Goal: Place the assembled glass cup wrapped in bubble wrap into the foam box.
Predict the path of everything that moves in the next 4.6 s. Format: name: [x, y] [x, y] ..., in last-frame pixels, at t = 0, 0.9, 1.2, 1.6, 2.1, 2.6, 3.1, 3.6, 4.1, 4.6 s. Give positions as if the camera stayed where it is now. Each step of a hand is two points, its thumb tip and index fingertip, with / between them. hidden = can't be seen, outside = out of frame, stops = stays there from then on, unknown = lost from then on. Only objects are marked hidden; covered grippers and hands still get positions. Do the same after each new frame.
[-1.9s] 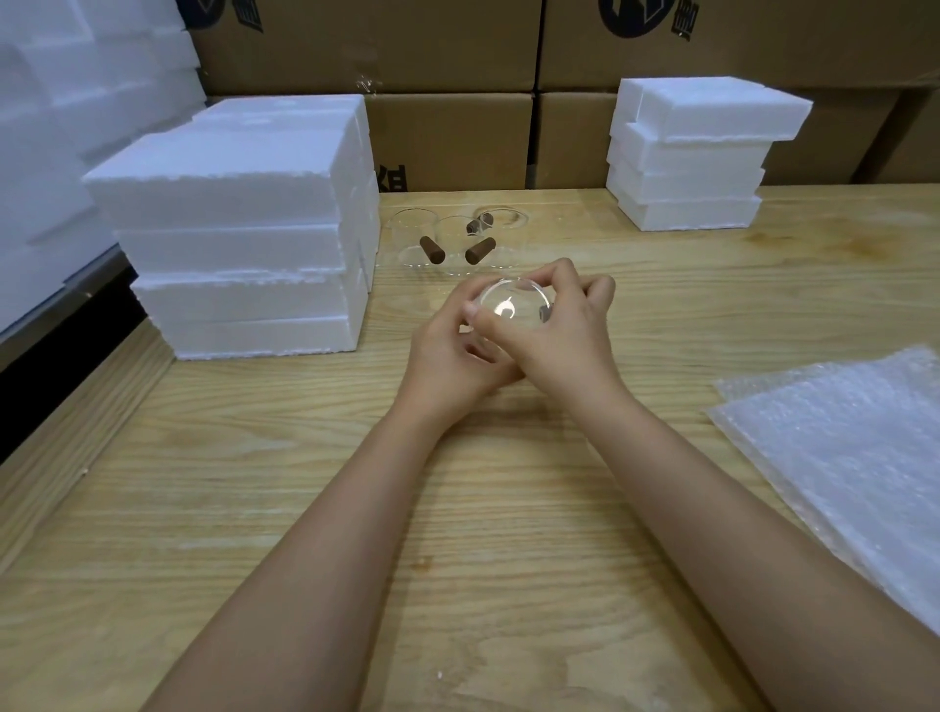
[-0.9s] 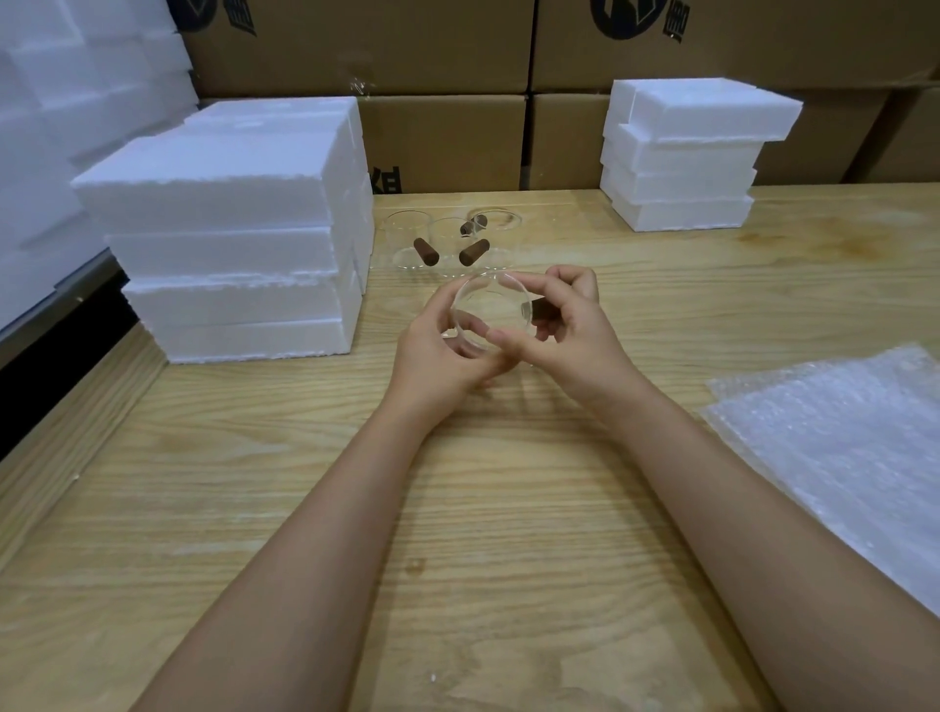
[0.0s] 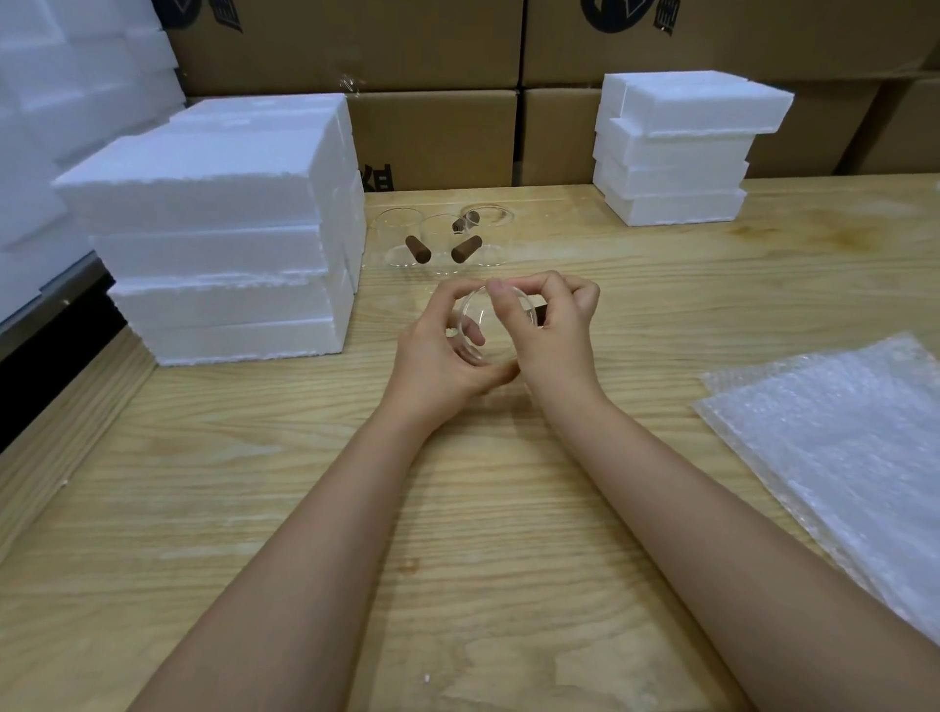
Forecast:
glass cup with wooden handle: [492, 323] [490, 327] [495, 325] [494, 325] [485, 305] [486, 300] [485, 287] [488, 289] [497, 285] [496, 287]
left hand: [516, 362]/[492, 287] [523, 369]/[489, 292] [528, 364]/[490, 285] [538, 370]/[501, 276] [471, 305]/[486, 301] [471, 313]/[484, 290] [462, 288]/[487, 274] [488, 303]/[484, 272] [490, 308]/[483, 254] [505, 328]/[474, 258]
right hand: [483, 283]/[495, 291] [515, 280]/[503, 301] [558, 279]/[560, 261] [567, 286]/[549, 310] [552, 282]/[546, 281] [455, 328]/[523, 308] [500, 293]/[508, 301] [474, 302]/[543, 289] [522, 287]/[528, 279] [529, 276]/[528, 275]

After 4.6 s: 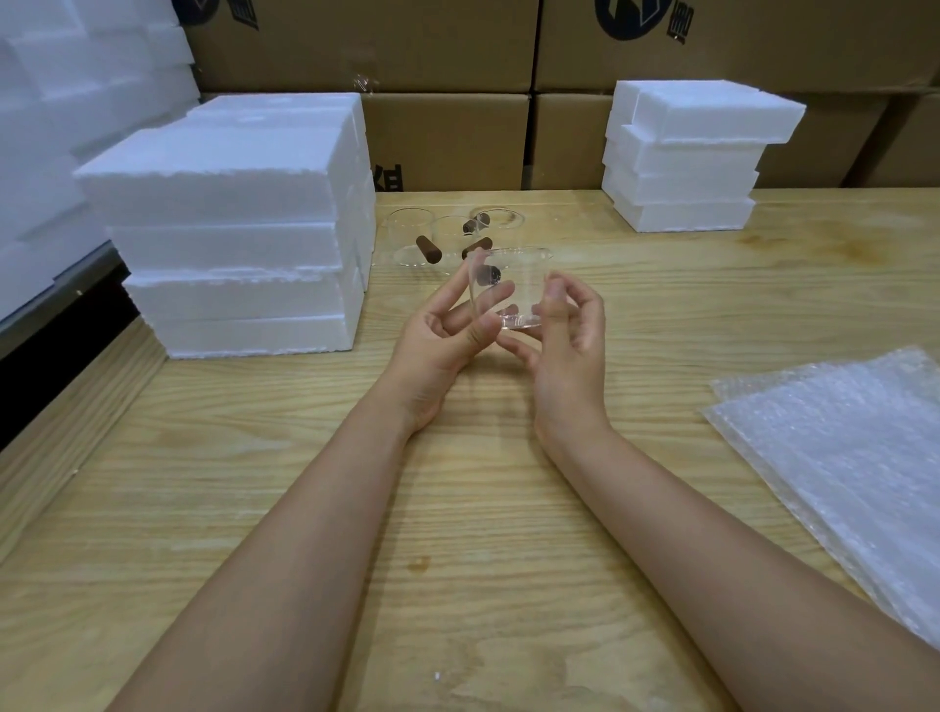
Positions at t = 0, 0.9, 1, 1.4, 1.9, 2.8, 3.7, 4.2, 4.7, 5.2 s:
glass cup with wooden handle: [510, 288] [526, 282] [520, 285] [513, 283] [524, 284] [504, 299] [498, 312] [497, 315] [492, 325] [479, 320]
left hand: [519, 328]/[488, 259] [522, 312]/[476, 272] [506, 316]/[499, 287] [505, 318]/[494, 285] [506, 307]/[478, 267] [497, 303]/[503, 291] [520, 328]/[476, 289] [509, 317]/[479, 295] [486, 299]/[499, 321] [479, 288]/[495, 295]
right hand: [543, 278]/[542, 277] [564, 283]/[516, 284] [560, 284]/[510, 286] [537, 279]/[560, 269] [547, 280]/[528, 279] [542, 287]/[496, 287] [555, 283]/[563, 298] [548, 280]/[558, 298] [497, 308]/[502, 295] [497, 304]/[489, 294]

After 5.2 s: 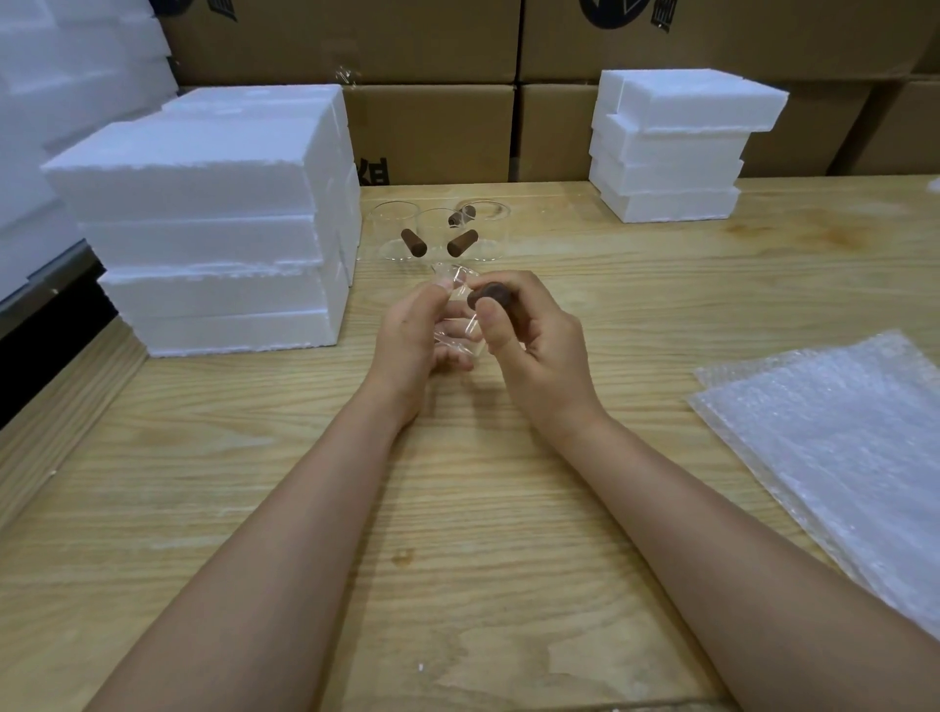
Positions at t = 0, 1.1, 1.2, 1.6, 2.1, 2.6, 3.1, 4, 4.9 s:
glass cup with wooden handle: [461, 311] [448, 299] [452, 299] [463, 300] [476, 299] [491, 300] [491, 311] [482, 307] [491, 306]
left hand: [460, 279]/[478, 287] [441, 271]/[459, 273] [447, 276]/[457, 271] [495, 321]/[449, 256] [512, 333]/[458, 260] [475, 289]/[471, 270] [516, 331]/[480, 273] [505, 347]/[471, 269] [526, 356]/[480, 278]
right hand: [478, 295]/[469, 285] [471, 295]/[462, 254] [475, 296]/[472, 271] [509, 288]/[513, 308] [545, 283]/[523, 307] [551, 264]/[535, 299] [556, 267]/[536, 300] [521, 286]/[512, 282] [535, 276]/[518, 279]

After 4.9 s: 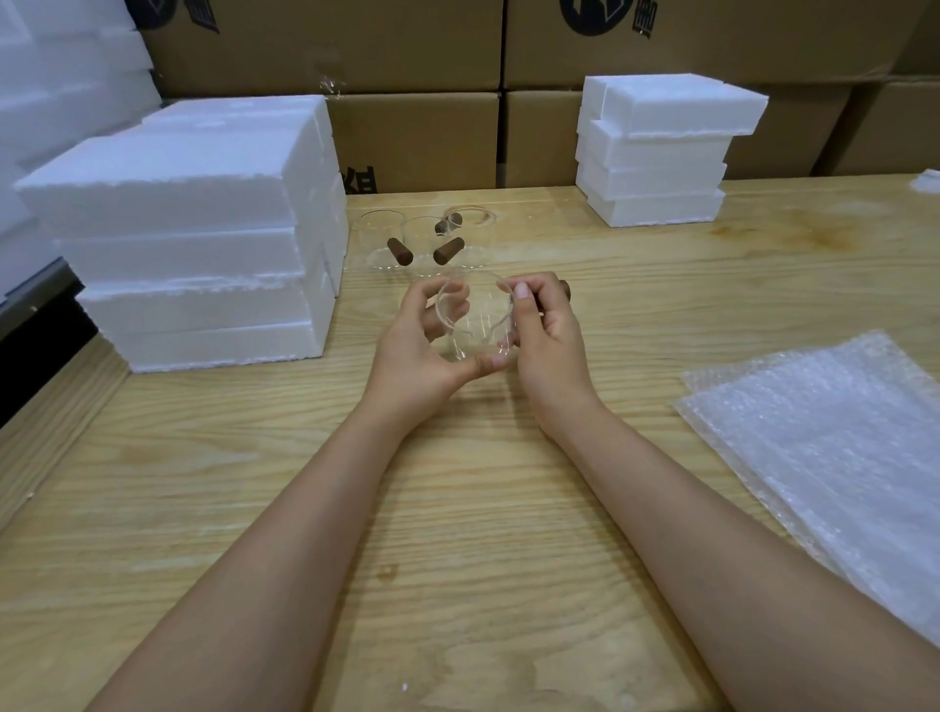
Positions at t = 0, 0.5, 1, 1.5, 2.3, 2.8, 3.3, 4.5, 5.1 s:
glass cup with wooden handle: [476, 316] [464, 318] [480, 312] [463, 343] [470, 351] [473, 356] [493, 373] [497, 388] [506, 395]
bubble wrap bag: [833, 458] [833, 458] [833, 458] [833, 458] [833, 458] [837, 470] [638, 189] [490, 320] [494, 317]
left hand: [511, 365]/[464, 288] [497, 363]/[446, 295] [506, 363]/[465, 277] [494, 371]/[449, 319] [495, 390]/[456, 333] [496, 396]/[462, 337] [509, 420]/[474, 356] [414, 270]/[411, 271] [424, 271]/[428, 271]
right hand: [518, 285]/[501, 288] [501, 305]/[487, 294] [515, 307]/[504, 292] [502, 309]/[489, 303] [682, 286]/[738, 331] [829, 392]/[837, 408] [759, 169]/[745, 152] [615, 365]/[611, 363] [564, 380]/[556, 371]

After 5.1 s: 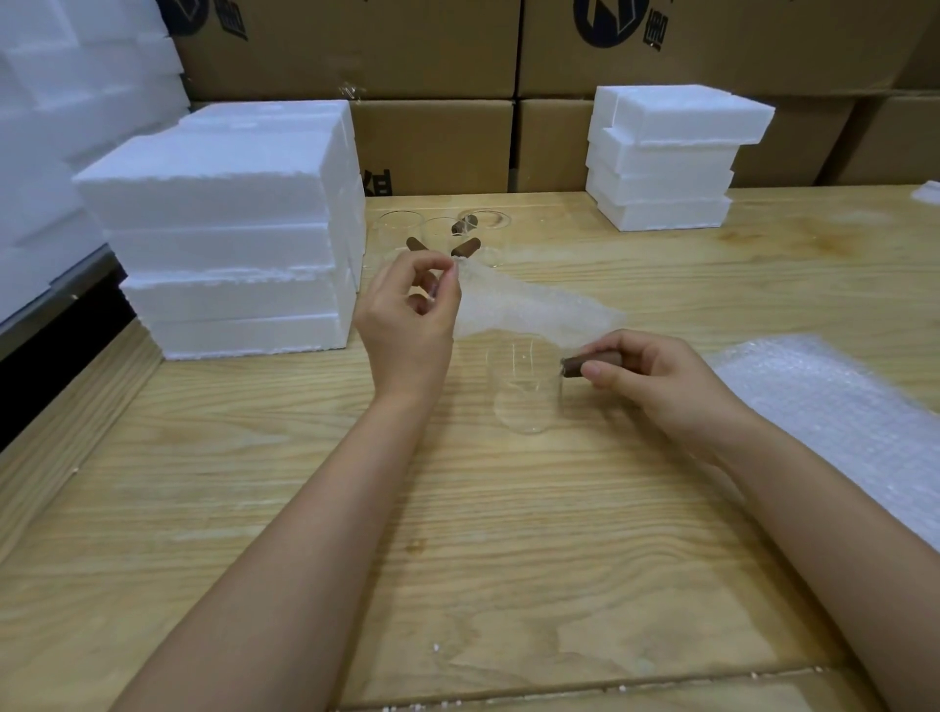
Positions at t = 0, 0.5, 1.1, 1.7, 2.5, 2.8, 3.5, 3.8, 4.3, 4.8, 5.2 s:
glass cup with wooden handle: [524, 385] [555, 336] [556, 330] [563, 339] [549, 335] [555, 328] [558, 342] [550, 337] [541, 347] [572, 331] [574, 331]
bubble wrap bag: [521, 305] [546, 341] [536, 337] [527, 338] [545, 332] [546, 341] [573, 351] [554, 340] [562, 346] [615, 353] [626, 352]
left hand: [450, 266]/[455, 265] [495, 297]/[496, 294] [513, 284]/[509, 283] [502, 301]/[495, 285] [517, 287]/[510, 314] [512, 285]/[525, 299] [577, 286]/[604, 313] [447, 251]/[464, 232] [566, 393]/[542, 294] [560, 303]/[475, 205] [560, 384]/[546, 330]
right hand: [581, 371]/[572, 363] [630, 332]/[620, 313] [611, 333]/[619, 311] [615, 331]/[621, 317] [623, 323]/[609, 312] [617, 323]/[622, 307] [598, 344]/[608, 333] [603, 336]/[606, 317] [591, 349]/[593, 336] [612, 326]/[622, 303] [629, 303]/[629, 310]

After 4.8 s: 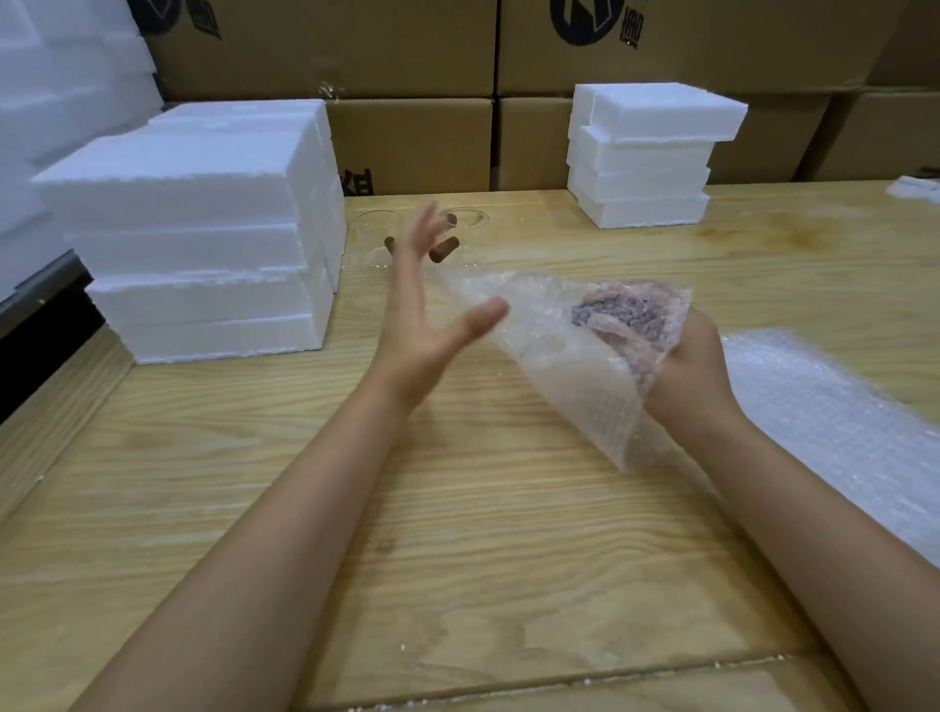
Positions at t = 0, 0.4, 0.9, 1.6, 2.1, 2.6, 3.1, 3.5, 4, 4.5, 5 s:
glass cup with wooden handle: [540, 329] [543, 328] [519, 325] [483, 318] [461, 319] [481, 298] [488, 340] [499, 338] [507, 346] [504, 343] [487, 326]
bubble wrap bag: [576, 349] [588, 349] [572, 346] [506, 324] [479, 262] [522, 227] [508, 262] [489, 299] [509, 338] [504, 336] [487, 319]
left hand: [522, 300]/[443, 204] [528, 381]/[519, 328] [560, 326]/[537, 306] [476, 273]/[507, 280] [409, 268]/[473, 266] [452, 279]/[480, 293] [475, 315]/[485, 315] [496, 319]/[504, 303] [518, 325]/[520, 304] [489, 332]/[510, 286] [475, 328]/[481, 287]
right hand: [581, 322]/[589, 300] [598, 300]/[598, 307] [579, 334]/[592, 338] [535, 385]/[519, 328] [510, 307]/[532, 291] [543, 245]/[550, 244] [527, 254]/[526, 277] [486, 302]/[509, 279] [525, 330]/[492, 299] [494, 309]/[486, 287] [486, 329]/[490, 278]

